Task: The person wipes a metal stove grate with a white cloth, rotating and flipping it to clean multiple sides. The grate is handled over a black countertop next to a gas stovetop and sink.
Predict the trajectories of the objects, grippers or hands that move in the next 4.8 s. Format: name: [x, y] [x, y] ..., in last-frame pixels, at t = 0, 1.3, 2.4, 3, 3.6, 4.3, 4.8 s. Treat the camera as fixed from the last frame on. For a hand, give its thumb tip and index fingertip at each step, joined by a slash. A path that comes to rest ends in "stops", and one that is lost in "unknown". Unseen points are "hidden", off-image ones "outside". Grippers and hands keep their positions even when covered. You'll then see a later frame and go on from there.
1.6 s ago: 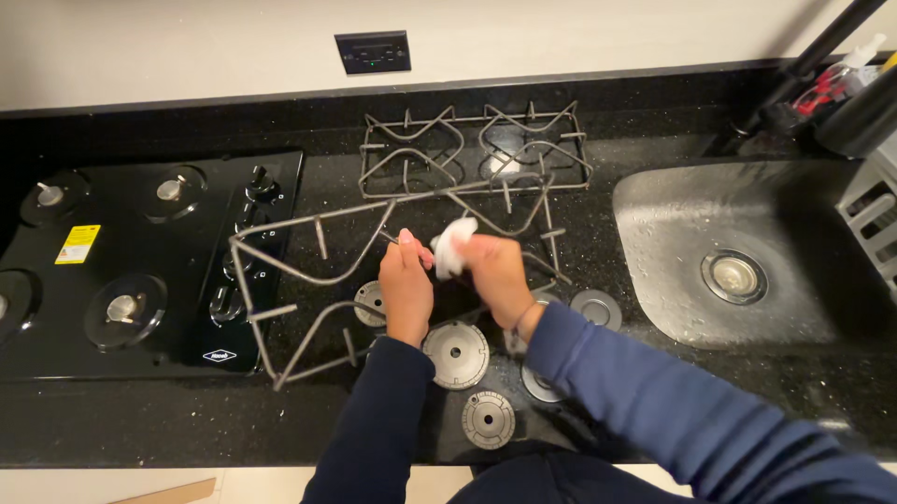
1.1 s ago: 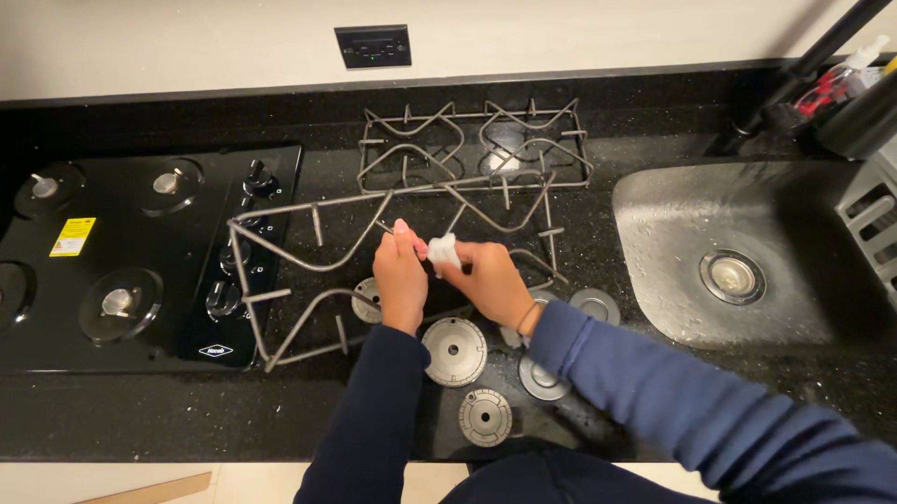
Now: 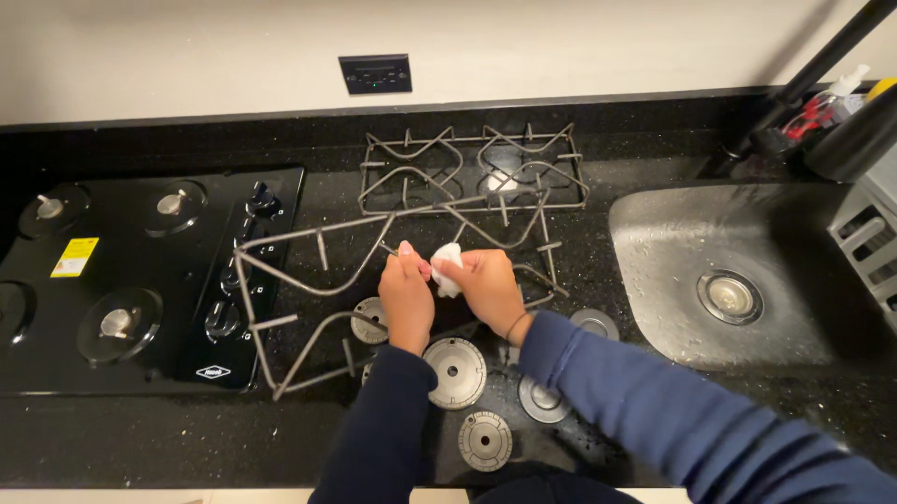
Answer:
white cloth: [446, 267] [450, 277] [504, 193] [502, 203] [512, 211] [500, 218] [492, 223]
left hand: [401, 246]/[423, 276] [405, 247]/[426, 277] [448, 270]/[416, 277] [449, 267]/[416, 274] [443, 270]/[410, 275] [446, 275]/[416, 282] [436, 274]/[406, 278]
right hand: [439, 265]/[447, 275] [443, 279]/[465, 299] [501, 187]/[511, 180] [500, 216]/[488, 201] [520, 198]/[518, 209] [500, 199]/[502, 199] [489, 222]/[492, 208]

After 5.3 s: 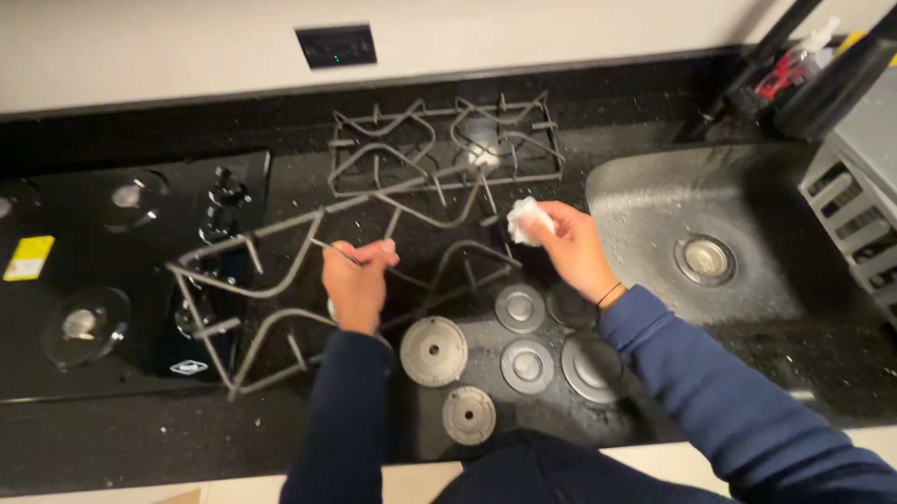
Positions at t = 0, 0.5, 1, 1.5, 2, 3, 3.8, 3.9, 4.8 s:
white cloth: [526, 220] [477, 246] [469, 231] [472, 245] [462, 248] [481, 244] [509, 207] [507, 210] [507, 217]
left hand: [389, 242]/[359, 254] [381, 226]/[350, 235] [377, 220]/[345, 230] [373, 220]/[340, 232] [361, 220]/[331, 233] [379, 222]/[349, 230] [386, 245]/[354, 256] [393, 248]/[360, 258] [404, 252]/[375, 262]
right hand: [527, 220]/[521, 206] [479, 253]/[473, 236] [472, 238]/[467, 218] [467, 256]/[473, 224] [458, 260]/[464, 236] [479, 231]/[484, 227] [523, 194]/[516, 199] [520, 196]/[514, 200] [505, 199]/[504, 204]

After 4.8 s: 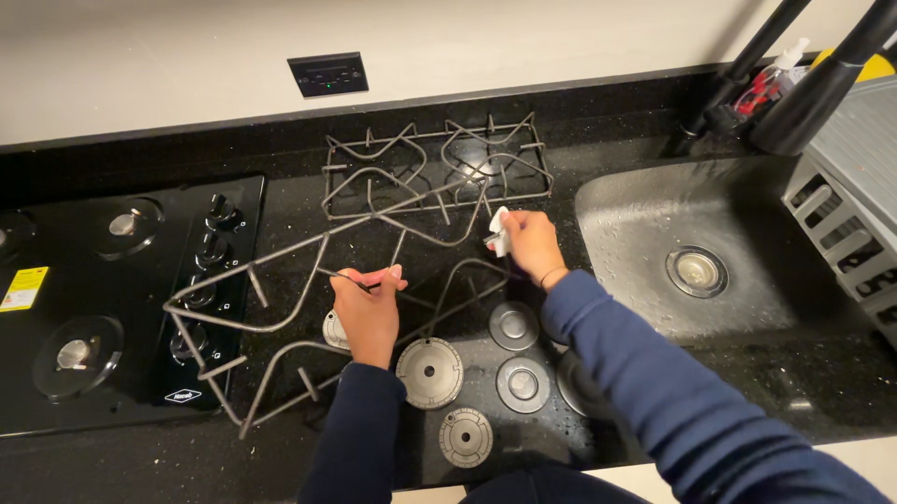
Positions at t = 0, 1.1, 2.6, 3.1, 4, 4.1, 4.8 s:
metal stove grate: [357, 295] [361, 289] [366, 285] [322, 227] [395, 236] [403, 231] [419, 238]
white cloth: [499, 231] [497, 244] [493, 242] [562, 175] [532, 190] [537, 189] [517, 147]
left hand: [397, 268]/[368, 280] [398, 264]/[367, 277] [403, 263]/[370, 274] [361, 234]/[312, 220] [373, 275]/[400, 239] [378, 264]/[407, 231] [391, 256]/[428, 239]
right hand: [496, 214]/[496, 219] [516, 237]/[508, 244] [496, 229]/[507, 238] [567, 167]/[585, 172] [544, 185]/[559, 176] [548, 185]/[564, 176] [526, 168]/[533, 158]

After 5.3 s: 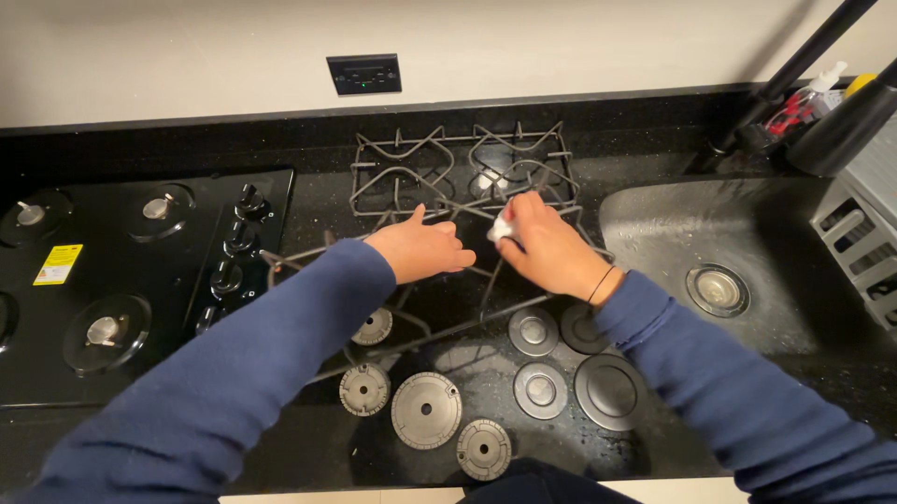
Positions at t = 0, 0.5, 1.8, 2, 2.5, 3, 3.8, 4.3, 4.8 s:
metal stove grate: [442, 277] [452, 258] [379, 278] [378, 272] [385, 276] [388, 274] [386, 271] [393, 274] [391, 276]
white cloth: [500, 227] [522, 211] [482, 233] [461, 221] [429, 225] [437, 227] [428, 265] [431, 244] [482, 220]
left hand: [450, 267]/[459, 260] [458, 238]/[445, 225] [380, 233]/[403, 265] [389, 237]/[404, 269] [395, 245]/[407, 275] [398, 248]/[410, 275] [395, 243]/[404, 264] [402, 246]/[412, 269] [433, 257]/[408, 270]
right hand: [498, 243]/[508, 220] [514, 216]/[504, 207] [485, 208]/[492, 211] [464, 211]/[469, 219] [435, 215]/[446, 220] [435, 221]/[442, 223] [426, 275]/[422, 269] [425, 249]/[430, 240] [476, 235]/[477, 229]

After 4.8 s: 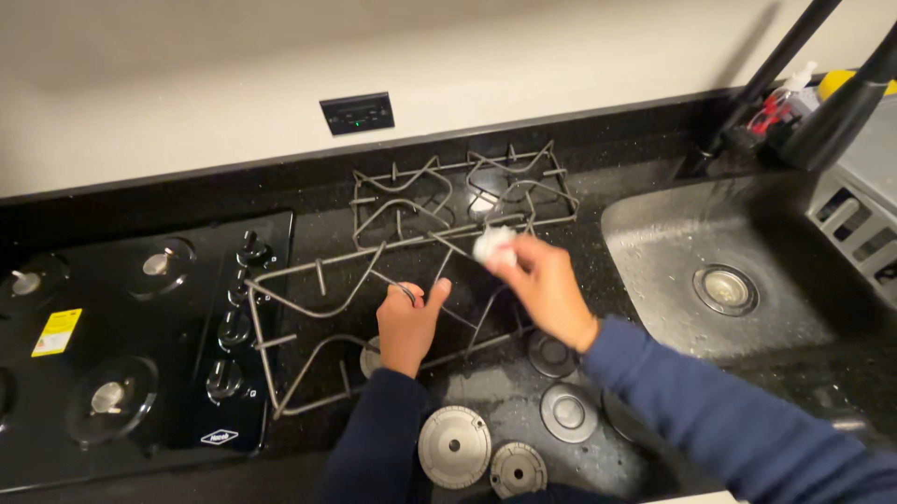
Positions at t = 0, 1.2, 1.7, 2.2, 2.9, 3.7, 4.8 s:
metal stove grate: [404, 311] [406, 306] [374, 306] [379, 310] [376, 305] [356, 315] [356, 311]
white cloth: [493, 246] [494, 228] [468, 233] [471, 217] [522, 208] [509, 274] [502, 266]
left hand: [444, 287]/[420, 303] [447, 302]/[417, 311] [420, 296]/[391, 309] [423, 302]/[396, 312] [419, 304]/[393, 315] [403, 305]/[374, 308] [406, 302]/[377, 307]
right hand: [489, 262]/[489, 256] [480, 217]/[481, 214] [467, 247]/[461, 245] [464, 231]/[459, 235] [513, 201]/[515, 200] [517, 254]/[518, 256] [507, 271]/[495, 251]

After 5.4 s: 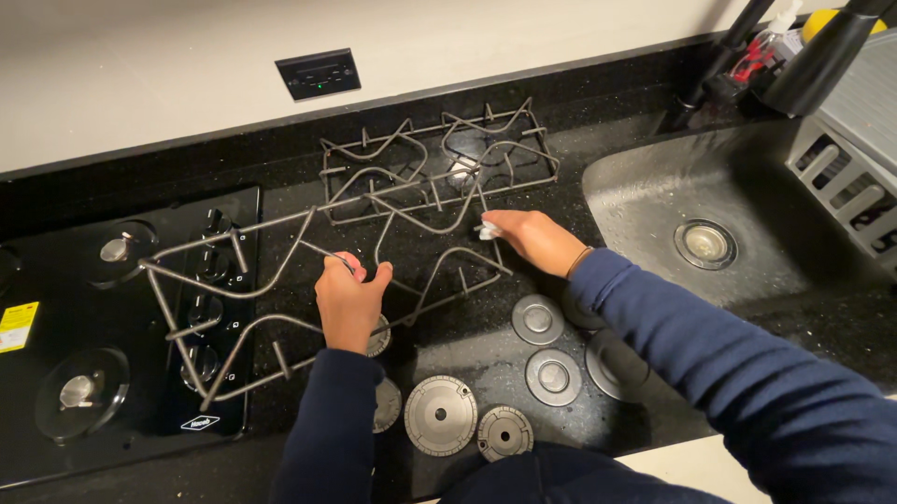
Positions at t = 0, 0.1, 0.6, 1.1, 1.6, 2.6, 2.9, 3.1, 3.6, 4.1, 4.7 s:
metal stove grate: [332, 279] [332, 279] [315, 280] [321, 277] [320, 278] [339, 276] [332, 267] [327, 269] [338, 262] [351, 260] [360, 272]
white cloth: [488, 230] [481, 233] [520, 223] [459, 269] [459, 275] [460, 259] [456, 239] [452, 237] [470, 250] [443, 257] [530, 230]
left hand: [385, 268]/[357, 276] [385, 269]/[357, 275] [369, 263]/[338, 270] [378, 255]/[351, 261] [374, 257]/[348, 263] [376, 252]/[350, 260] [370, 244]/[338, 252] [367, 247]/[334, 254] [346, 240]/[324, 256] [359, 240]/[339, 258] [374, 248]/[357, 266]
right hand: [496, 229]/[482, 220] [487, 235]/[476, 227] [521, 226]/[517, 209] [451, 273]/[464, 264] [450, 278]/[465, 272] [454, 267]/[466, 256] [444, 235]/[457, 225] [441, 244]/[453, 234] [468, 248]/[474, 237] [435, 254]/[444, 243] [535, 212]/[531, 218]

